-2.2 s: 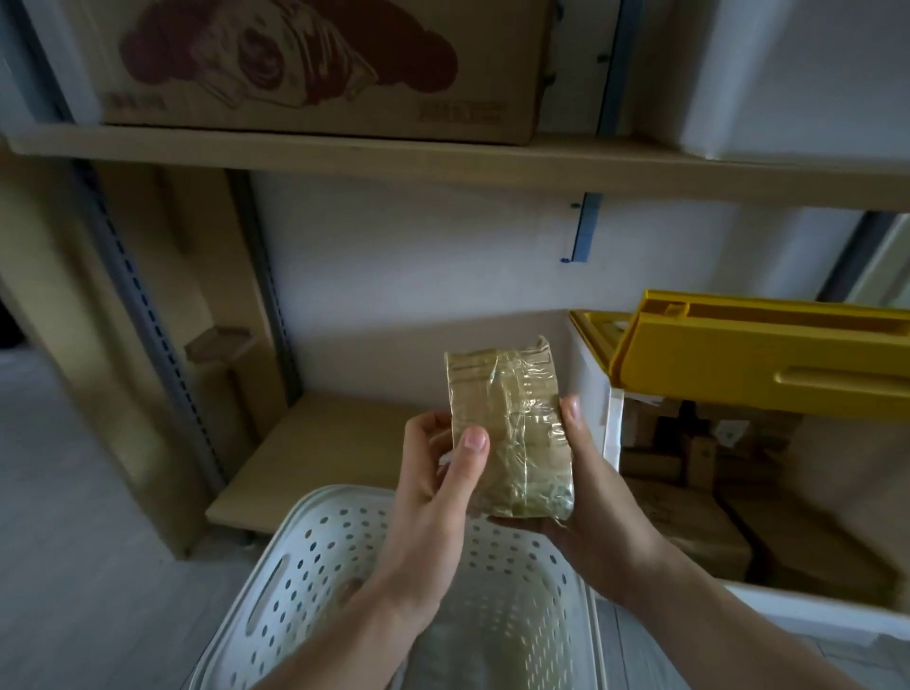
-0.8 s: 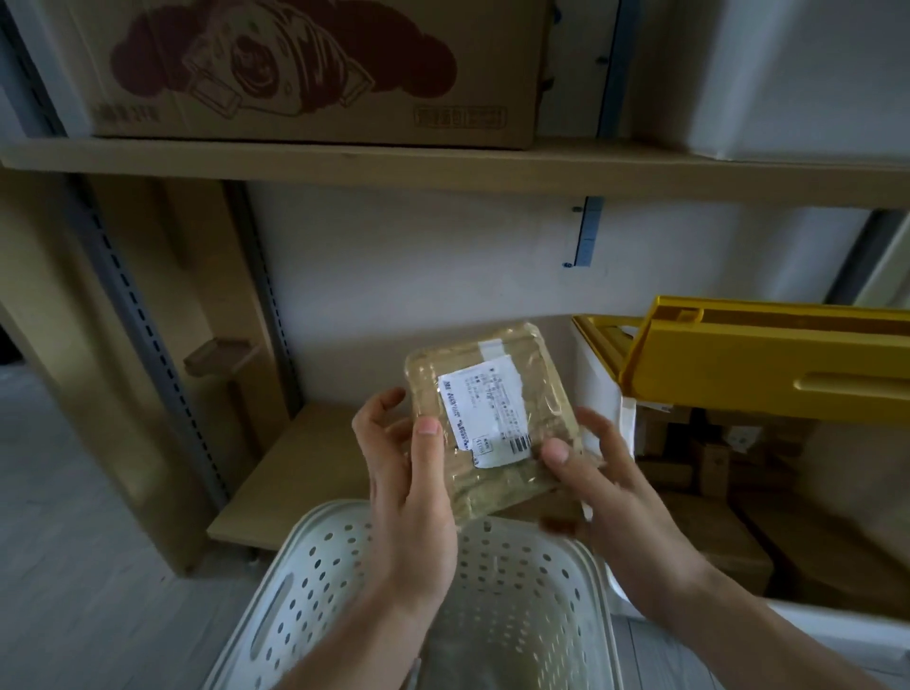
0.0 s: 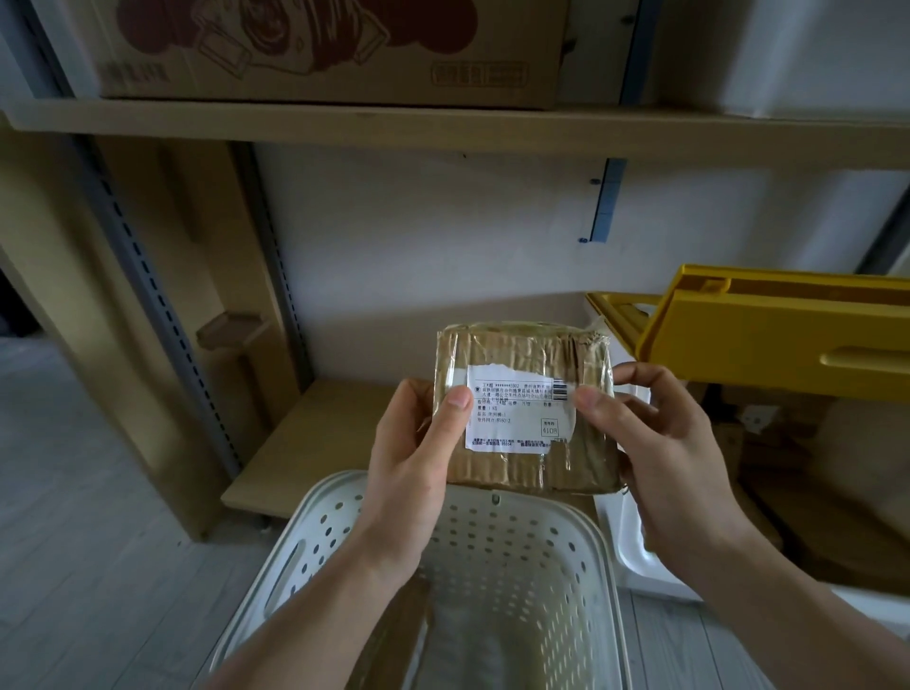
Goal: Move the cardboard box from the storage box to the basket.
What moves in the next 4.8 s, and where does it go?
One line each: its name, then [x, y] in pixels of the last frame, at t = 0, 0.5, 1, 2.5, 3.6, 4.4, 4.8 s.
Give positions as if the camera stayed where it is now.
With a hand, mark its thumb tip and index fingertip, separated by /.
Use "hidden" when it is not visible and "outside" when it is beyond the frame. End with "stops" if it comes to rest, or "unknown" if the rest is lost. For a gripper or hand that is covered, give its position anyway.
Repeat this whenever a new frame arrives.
small tape-wrapped cardboard box: [525, 407] [532, 412] [531, 404] [518, 403] [473, 602] [461, 602] [453, 599]
left hand: [475, 390]/[463, 407] [467, 400]/[468, 402] [462, 379]/[465, 384] [483, 398]/[445, 375] [440, 606]/[450, 556] [434, 601]/[445, 565] [433, 599]/[431, 551]
right hand: [573, 398]/[595, 385] [580, 391]/[603, 387] [575, 380]/[595, 391] [577, 388]/[590, 359] [491, 625]/[500, 555] [488, 634]/[481, 585] [489, 626]/[474, 572]

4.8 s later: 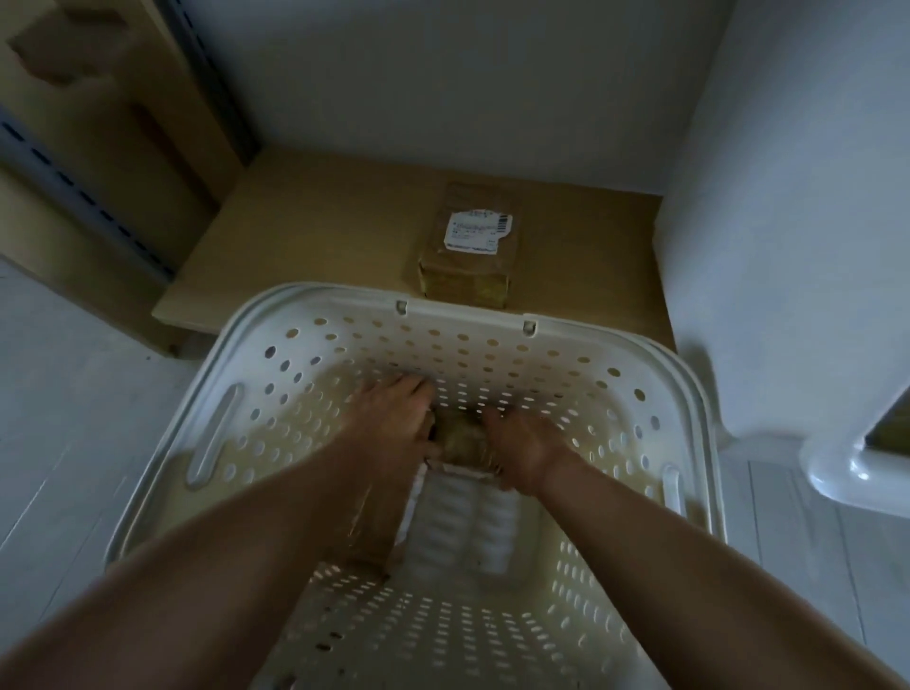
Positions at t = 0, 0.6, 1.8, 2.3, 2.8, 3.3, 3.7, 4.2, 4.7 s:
small tape-wrapped cardboard box: [461, 440] [474, 458] stops
left hand: [436, 438]/[433, 382] [467, 362]/[461, 311] unknown
right hand: [504, 463]/[488, 403] [505, 478]/[467, 364] outside outside outside outside unknown

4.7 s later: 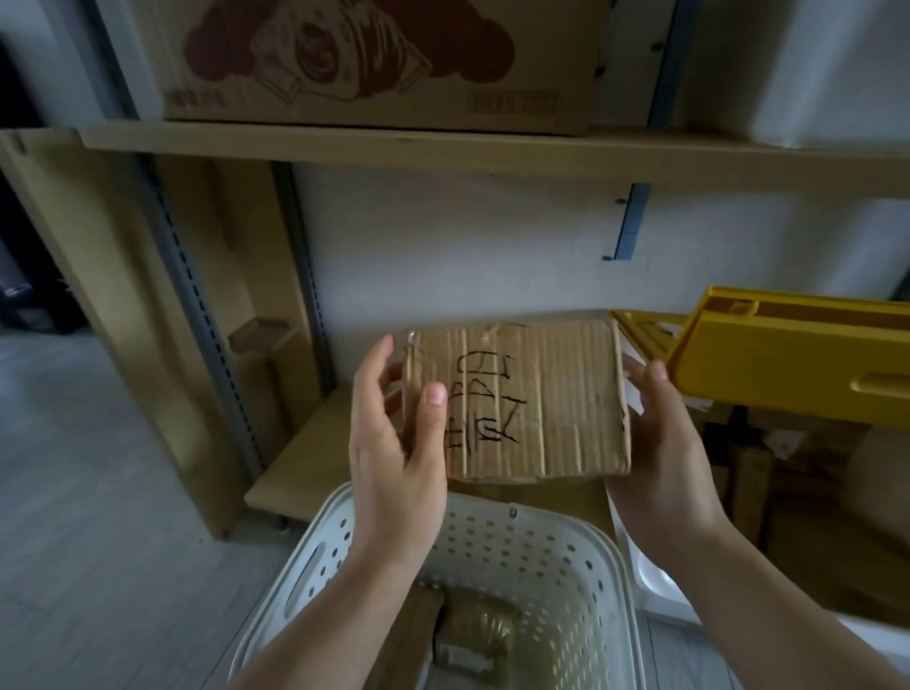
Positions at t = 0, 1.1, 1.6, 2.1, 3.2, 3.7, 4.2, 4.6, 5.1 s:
cardboard box with black handwriting: [518, 401] [542, 408] [527, 413] [524, 395] [525, 388] [530, 410] [549, 415] [548, 420] [524, 416]
left hand: [442, 385]/[412, 342] [484, 386]/[493, 368] [494, 423]/[521, 381] [424, 364]/[436, 352] [450, 399]/[443, 391] [488, 414]/[471, 387] [505, 405]/[482, 380] [507, 414]/[480, 382] [474, 413]/[457, 381]
right hand: [630, 373]/[585, 355] [583, 399]/[528, 381] [580, 392]/[554, 375] [621, 384]/[614, 376] [603, 402]/[613, 366] [583, 415]/[578, 344] [605, 426]/[595, 350] [608, 432]/[592, 356] [586, 428]/[568, 355]

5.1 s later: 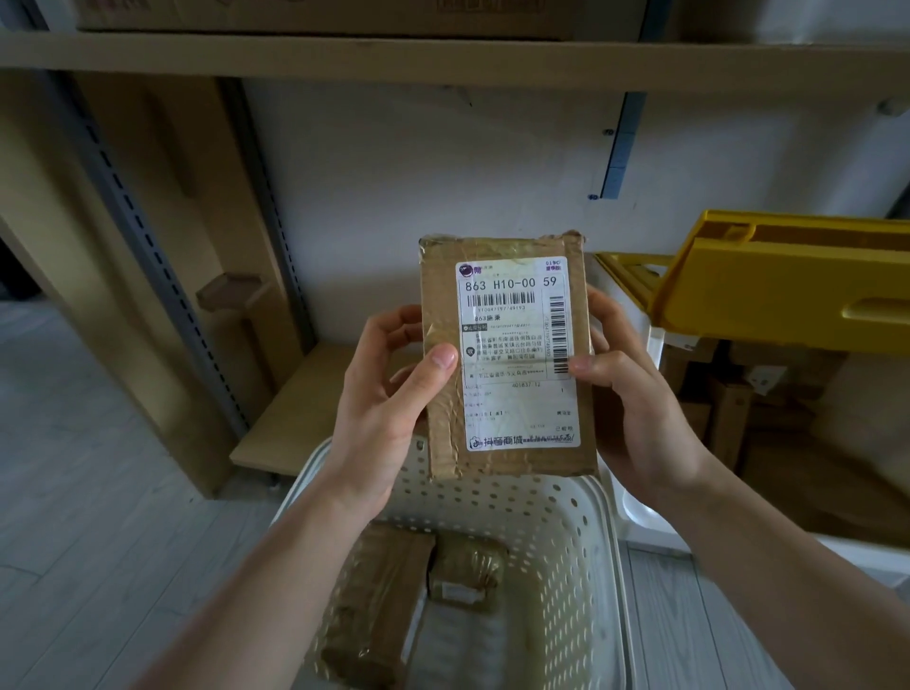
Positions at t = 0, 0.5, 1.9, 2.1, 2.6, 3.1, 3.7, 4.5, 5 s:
cardboard box with black handwriting: [508, 356] [486, 356] [466, 612] [464, 615] [472, 640] [469, 638] [464, 615] stops
left hand: [454, 355]/[437, 324] [428, 354]/[420, 330] [436, 609]/[431, 600] [442, 596]/[436, 598] [438, 603]/[441, 604] [437, 596]/[441, 586] [445, 501]/[454, 503] [743, 448]/[764, 426] [776, 412]/[792, 408]
right hand: [572, 366]/[553, 292] [522, 370]/[537, 297] [464, 644]/[446, 541] [466, 646]/[441, 543] [460, 637]/[447, 573] [456, 608]/[450, 570] [480, 544]/[454, 471] [811, 491]/[814, 419] [908, 484]/outside

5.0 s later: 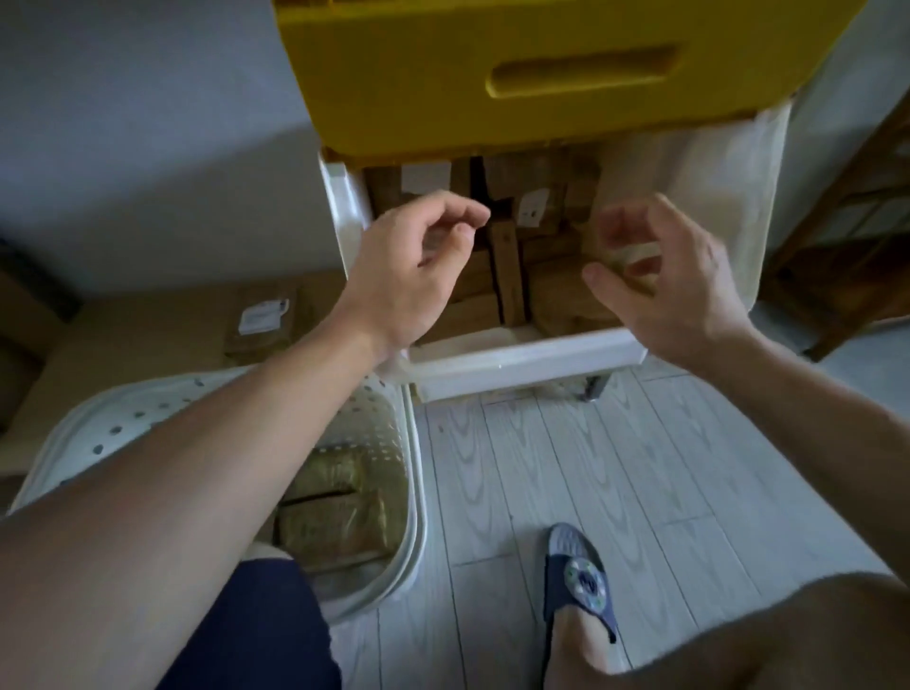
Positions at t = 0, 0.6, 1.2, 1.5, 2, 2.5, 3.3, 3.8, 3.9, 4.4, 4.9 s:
crumpled cardboard box with red-edged sticker: [572, 294] [562, 295] [572, 283] [567, 285] [429, 332] [217, 287] [173, 288] [192, 261] [201, 264] [206, 281] [170, 277]
left hand: [464, 227]/[484, 219] [554, 296]/[540, 318] [571, 262]/[569, 288] [556, 249]/[521, 260] [364, 329]/[341, 272] [55, 332]/[56, 276] [34, 322]/outside outside/[12, 248] outside/[11, 235] [10, 281]/outside outside/[13, 266]
right hand: [589, 265]/[598, 220] [584, 283]/[624, 265] [600, 246]/[621, 223] [630, 232]/[653, 217] [500, 243]/[534, 226] [208, 227]/[254, 204] [132, 212]/[177, 189] [169, 231]/[178, 200] [143, 234]/[144, 234] [238, 245]/[196, 245] [234, 259]/[166, 191]

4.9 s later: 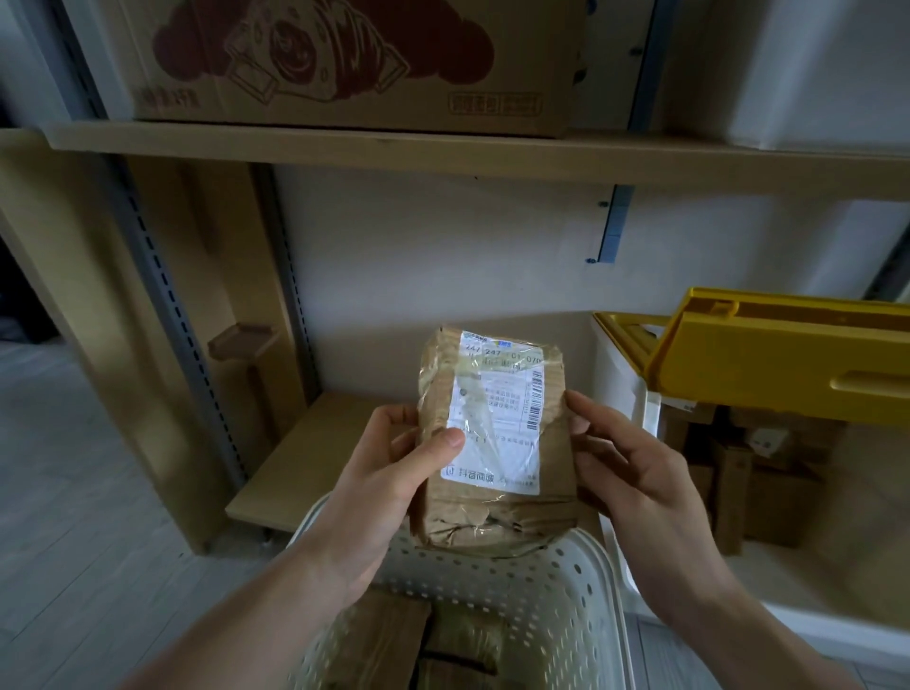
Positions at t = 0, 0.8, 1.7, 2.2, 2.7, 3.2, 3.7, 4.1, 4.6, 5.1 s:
crumpled cardboard box with red-edged sticker: [495, 438] [516, 432] [500, 444] [491, 451] [489, 451] [507, 449] [480, 524] [459, 655] outside outside
left hand: [473, 438]/[446, 422] [467, 453]/[440, 421] [470, 452]/[434, 438] [468, 459]/[431, 434] [471, 463]/[433, 436] [440, 456]/[436, 442] [441, 510]/[437, 457] [397, 616]/[408, 609] [411, 673]/outside [419, 688]/[414, 674]
right hand: [580, 456]/[559, 400] [575, 451]/[584, 378] [528, 453]/[555, 390] [499, 478]/[546, 387] [531, 446]/[545, 387] [564, 422]/[557, 392] [513, 514]/[538, 452] [466, 644]/[467, 557] outside/[415, 658] outside/[420, 627]

